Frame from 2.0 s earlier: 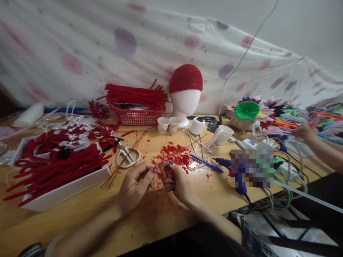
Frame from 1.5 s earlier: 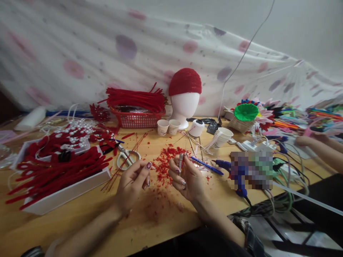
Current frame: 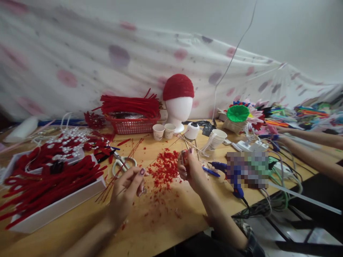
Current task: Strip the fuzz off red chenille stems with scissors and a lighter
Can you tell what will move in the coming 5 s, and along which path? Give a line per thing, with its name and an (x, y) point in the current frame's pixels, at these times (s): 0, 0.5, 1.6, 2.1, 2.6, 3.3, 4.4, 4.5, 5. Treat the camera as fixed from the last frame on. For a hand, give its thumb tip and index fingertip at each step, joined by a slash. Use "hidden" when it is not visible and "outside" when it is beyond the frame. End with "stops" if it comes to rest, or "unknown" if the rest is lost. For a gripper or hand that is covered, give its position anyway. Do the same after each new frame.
small red lighter: (185, 160) (196, 154) (180, 165) (187, 157) (188, 157) (186, 160) (184, 164) stops
thin stripped chenille stem: (139, 178) (141, 183) (140, 180) (156, 194) (154, 188) (134, 175) stops
left hand: (142, 170)/(146, 176) (145, 175)/(146, 186) (144, 172)/(148, 179) (164, 191)/(153, 208) (159, 185)/(157, 197) (138, 166)/(135, 193) (138, 169)/(136, 197) stops
right hand: (184, 150)/(181, 160) (186, 150)/(189, 154) (178, 159)/(180, 171) (183, 154)/(184, 161) (184, 153)/(186, 160) (188, 149)/(184, 161) (182, 158)/(184, 169) stops

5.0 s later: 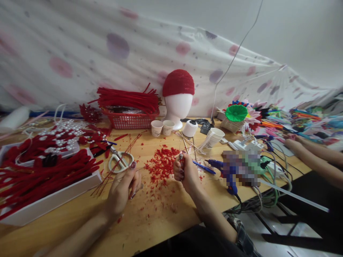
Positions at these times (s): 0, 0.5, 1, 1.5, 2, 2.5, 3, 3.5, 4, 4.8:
small red lighter: (182, 161) (180, 161) (177, 163) (173, 165) (177, 164) (181, 162) (176, 163) (173, 166) (173, 164) (177, 164)
left hand: (136, 165)/(133, 193) (136, 165)/(134, 193) (137, 165)/(134, 193) (135, 166)/(134, 194) (137, 166)/(138, 190) (138, 168)/(138, 195) (139, 168)/(139, 195) (138, 168)/(139, 194) (130, 162)/(134, 184) (132, 163)/(134, 184)
right hand: (180, 154)/(181, 166) (178, 154)/(180, 167) (176, 155)/(176, 168) (171, 156)/(172, 171) (177, 158)/(178, 169) (180, 157)/(180, 167) (175, 158)/(176, 168) (171, 157)/(172, 171) (173, 158)/(172, 166) (176, 155)/(175, 170)

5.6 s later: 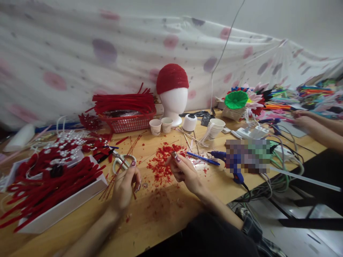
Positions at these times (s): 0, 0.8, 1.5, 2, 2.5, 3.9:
small red lighter: (174, 158) (182, 154) (188, 149) (187, 151) (176, 160) (188, 185)
left hand: (134, 164)/(138, 182) (135, 164)/(139, 184) (131, 167)/(135, 192) (133, 163)/(136, 176) (130, 162)/(133, 174) (133, 161)/(135, 174)

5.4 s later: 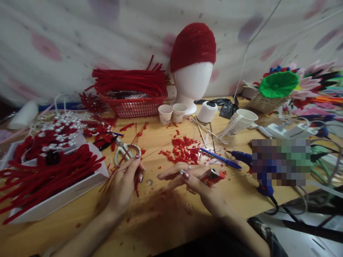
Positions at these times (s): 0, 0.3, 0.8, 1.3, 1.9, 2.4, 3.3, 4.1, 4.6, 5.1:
small red lighter: (212, 177) (194, 162) (185, 165) (184, 166) (185, 161) (186, 161) (187, 158) (174, 167) (180, 163) (192, 157)
thin stripped chenille stem: hidden (138, 161) (150, 170) (148, 169) (138, 162) (138, 168) (141, 172) stops
right hand: (183, 176)/(164, 192) (174, 160)/(165, 158) (159, 164)/(164, 170) (161, 162)/(168, 169) (192, 147)/(180, 167) (185, 153)/(186, 171) (187, 150)/(186, 168) (173, 156)/(173, 177) (179, 152)/(178, 173) (192, 147)/(190, 166)

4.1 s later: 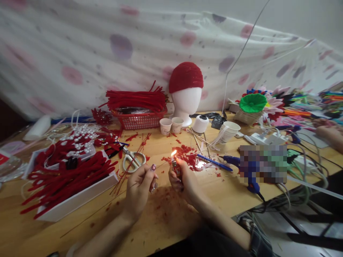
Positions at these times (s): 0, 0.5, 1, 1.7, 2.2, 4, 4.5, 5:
small red lighter: (176, 168) (181, 165) (191, 159) (174, 168) (187, 161) (218, 172) (213, 171) (227, 170)
thin stripped chenille stem: (152, 170) (150, 169) (151, 170) (151, 170) (151, 170) (158, 181) (155, 175) (136, 151)
left hand: (153, 166)/(154, 181) (152, 165)/(153, 180) (153, 167)/(154, 179) (153, 166)/(154, 180) (153, 167)/(154, 179) (159, 178)/(159, 190) (157, 171)/(157, 181) (136, 143)/(139, 146)
right hand: (175, 159)/(176, 176) (180, 156)/(180, 172) (190, 152)/(190, 166) (174, 159)/(175, 177) (187, 153)/(186, 168) (199, 174)/(202, 189) (196, 172)/(201, 186) (218, 165)/(209, 166)

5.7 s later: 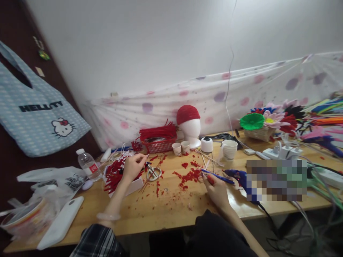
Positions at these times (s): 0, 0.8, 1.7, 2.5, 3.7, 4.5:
small red lighter: (210, 179) (178, 179) (199, 175) (215, 173) (213, 180) (215, 173)
thin stripped chenille stem: (147, 157) (171, 180) (154, 157) hidden hidden hidden
left hand: (146, 156)/(147, 162) (169, 163)/(165, 170) (156, 157)/(155, 153) unknown
right hand: (202, 177)/(207, 187) (168, 182)/(174, 185) (187, 171)/(194, 186) (204, 168)/(207, 181) (217, 182)/(211, 173) (214, 176)/(210, 173)

